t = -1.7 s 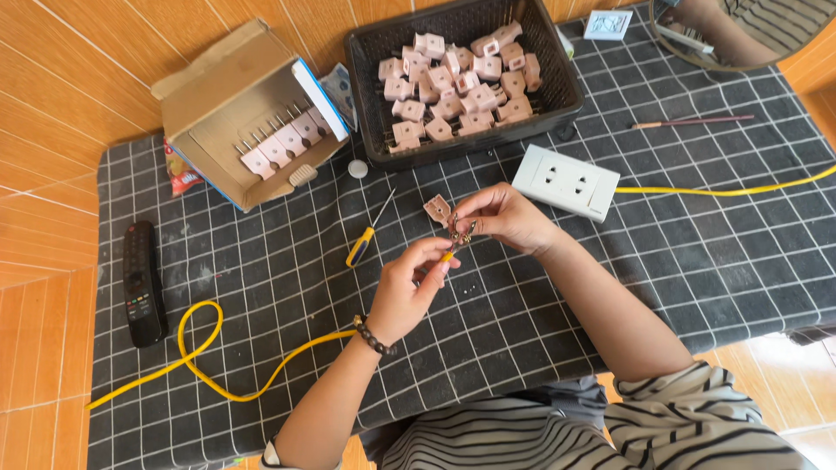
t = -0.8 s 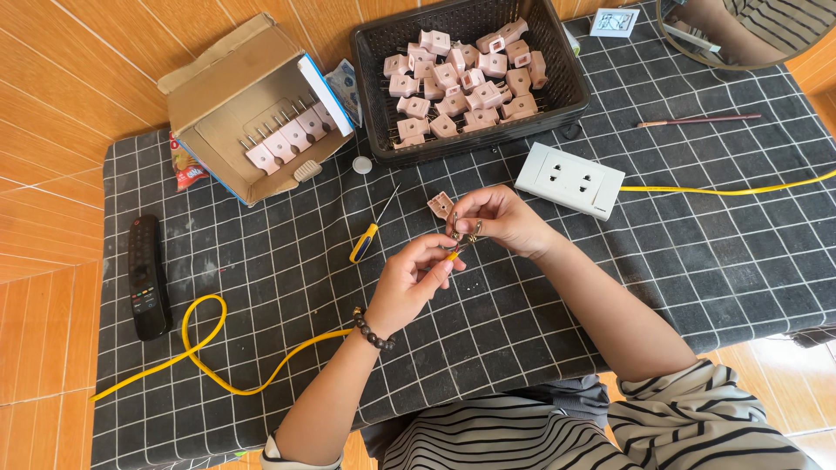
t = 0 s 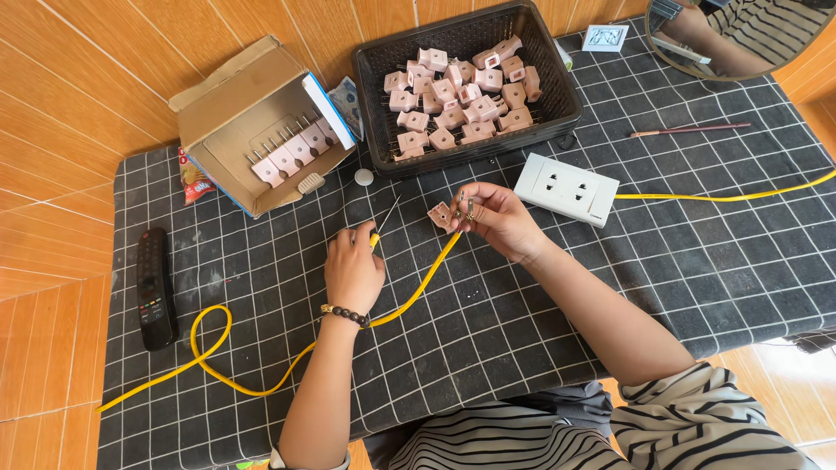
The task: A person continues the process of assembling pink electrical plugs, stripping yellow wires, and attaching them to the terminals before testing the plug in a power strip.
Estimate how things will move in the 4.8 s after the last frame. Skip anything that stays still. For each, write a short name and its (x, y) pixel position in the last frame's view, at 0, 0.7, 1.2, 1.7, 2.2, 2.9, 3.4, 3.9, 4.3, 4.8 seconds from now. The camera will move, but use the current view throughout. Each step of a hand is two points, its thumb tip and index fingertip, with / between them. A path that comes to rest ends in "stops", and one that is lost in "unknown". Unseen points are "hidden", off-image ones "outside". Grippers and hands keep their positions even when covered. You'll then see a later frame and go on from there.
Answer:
yellow-handled screwdriver: (376, 238) (386, 223) (392, 240) (394, 236) (397, 238) (401, 239) (402, 240) (411, 243) (411, 244) (404, 237)
left hand: (370, 258)/(371, 226) (388, 232)/(384, 219) (386, 239)/(385, 234) (393, 236)/(392, 230) (391, 239)/(389, 217) (389, 237)/(388, 213) (393, 239)/(392, 216) (407, 250)/(426, 248) (405, 250)/(426, 250) (398, 243)/(416, 239)

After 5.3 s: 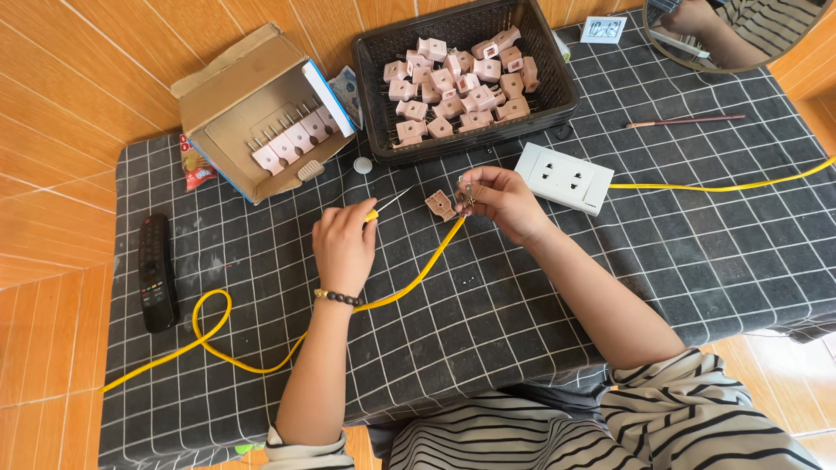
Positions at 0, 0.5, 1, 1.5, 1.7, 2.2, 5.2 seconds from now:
yellow cable with metal prongs: (302, 338) (308, 340) (316, 331) (317, 328) (321, 326) stops
pink plug base half: (485, 201) (485, 201) (485, 201) (485, 201) (485, 201) (485, 201) (456, 188)
left hand: (372, 221)/(373, 202) (391, 226)/(392, 216) (441, 255)/(445, 242) (437, 250)/(439, 238) (437, 250)/(439, 239) (434, 243)/(436, 232) unknown
right hand: (461, 185)/(457, 184) (460, 191)/(455, 185) (469, 181)/(457, 184) (459, 185)/(450, 180) (465, 181)/(453, 178) (480, 200)/(488, 177) (453, 196)/(444, 184)

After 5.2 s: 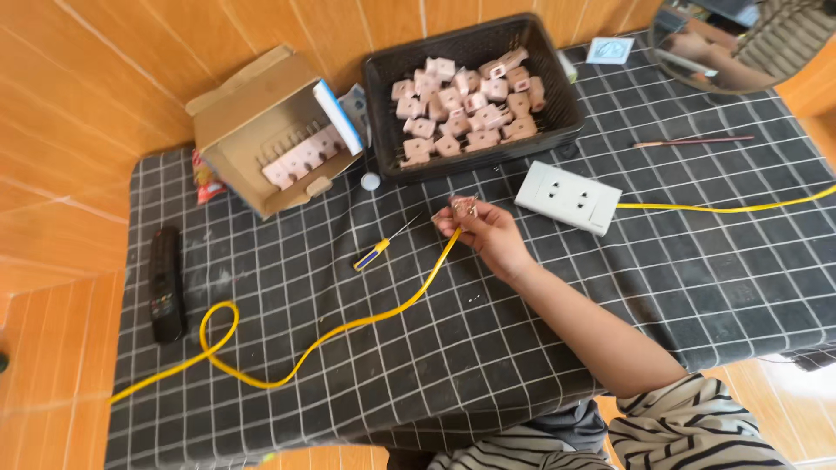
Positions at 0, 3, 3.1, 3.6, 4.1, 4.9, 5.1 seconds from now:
right hand: (461, 212)/(452, 200) (458, 210)/(448, 204) (457, 210)/(448, 202) (453, 208)/(444, 202) (453, 213)/(441, 211) (459, 207)/(454, 191) (458, 211)/(452, 182)

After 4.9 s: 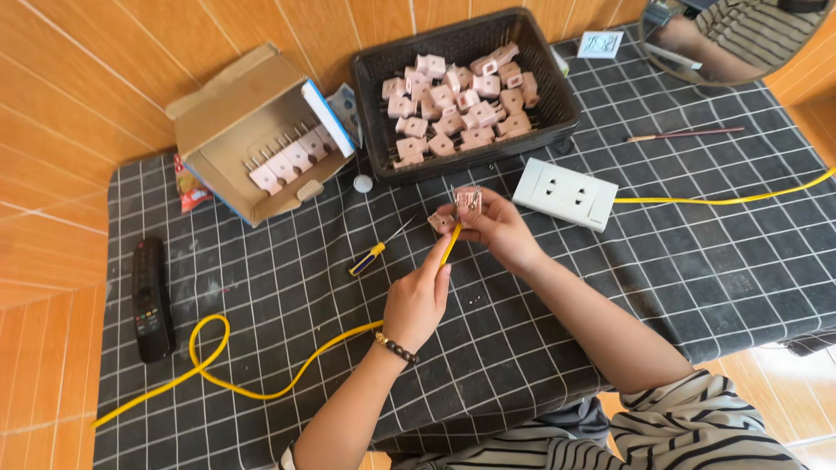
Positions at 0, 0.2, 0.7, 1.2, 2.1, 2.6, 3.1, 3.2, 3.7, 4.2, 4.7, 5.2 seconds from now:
yellow cable with metal prongs: (332, 342) (328, 339) (333, 335) (335, 333) (337, 333) (340, 332) (338, 334) (338, 334) (337, 334) (337, 338) (318, 364) (310, 377)
pink plug base half: (469, 201) (464, 195) (461, 201) (461, 202) (461, 205) (464, 209) (462, 211) (460, 212) (463, 212) (467, 213) (446, 232) (436, 270)
left hand: (446, 268)/(449, 239) (441, 265)/(449, 235) (442, 266)/(444, 238) (446, 268)/(445, 243) (444, 268)/(442, 244) (447, 270)/(450, 240) (443, 275)/(453, 240) (449, 276)/(452, 242) (457, 278)/(451, 240) (465, 283)/(460, 245) (410, 247)/(414, 232) (417, 253)/(428, 247)
right hand: (459, 208)/(452, 191) (459, 212)/(450, 182) (457, 219)/(445, 184) (456, 207)/(443, 192) (453, 209)/(443, 197) (465, 198)/(444, 198) (463, 201)/(443, 197) (462, 201)/(443, 197) (466, 202)/(447, 194) (472, 200)/(452, 198) (449, 222)/(427, 225) (436, 255)/(414, 264)

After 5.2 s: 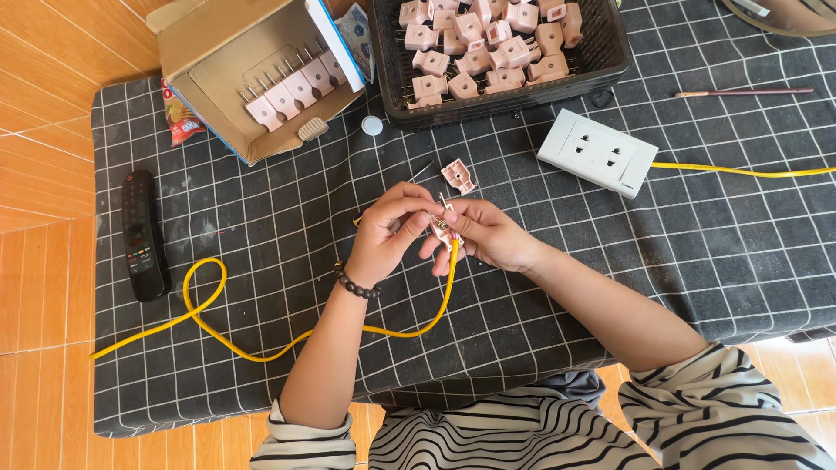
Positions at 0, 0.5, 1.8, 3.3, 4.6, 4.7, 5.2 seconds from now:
yellow cable with metal prongs: (307, 334) (307, 333) (304, 338) (320, 321) (315, 329) stops
pink plug cover half: (457, 176) (457, 176) (457, 176) (457, 176) (452, 179) (446, 183) (440, 195)
pink plug base half: (445, 231) (441, 229) (440, 240) (451, 198) (429, 241) stops
left hand: (427, 211)/(440, 205) (424, 209)/(433, 216) (431, 219)/(432, 225) (446, 219)/(443, 176) (453, 250)/(462, 197) (454, 239)/(458, 192) (445, 237)/(447, 194)
right hand: (448, 214)/(422, 222) (444, 221)/(423, 236) (434, 245)/(422, 251) (445, 198)/(433, 194) (417, 244)/(402, 235) stops

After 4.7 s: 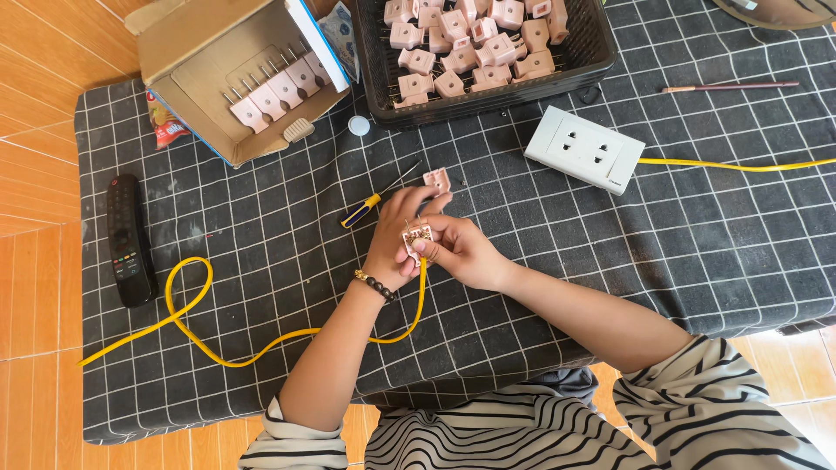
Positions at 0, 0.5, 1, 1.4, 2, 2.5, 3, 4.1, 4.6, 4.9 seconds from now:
pink plug cover half: (436, 181) (431, 193) (432, 198) (397, 188) (412, 188) (426, 192) (426, 193) (422, 191) (425, 195) (429, 198)
pink plug base half: (418, 240) (419, 236) (420, 235) (437, 213) (446, 196) (452, 187) stops
left hand: (446, 237)/(449, 190) (437, 236)/(438, 193) (434, 229)/(436, 200) (414, 196)/(391, 171) (411, 203)/(405, 176) (431, 213)/(421, 188) (433, 212)/(421, 190) (426, 212)/(418, 191) (423, 216)/(423, 195) (427, 218)/(431, 199)
right hand: (407, 243)/(392, 234) (409, 238)/(393, 229) (408, 236)/(395, 231) (425, 211)/(411, 202) (440, 192)/(426, 183) (447, 183)/(436, 174) stops

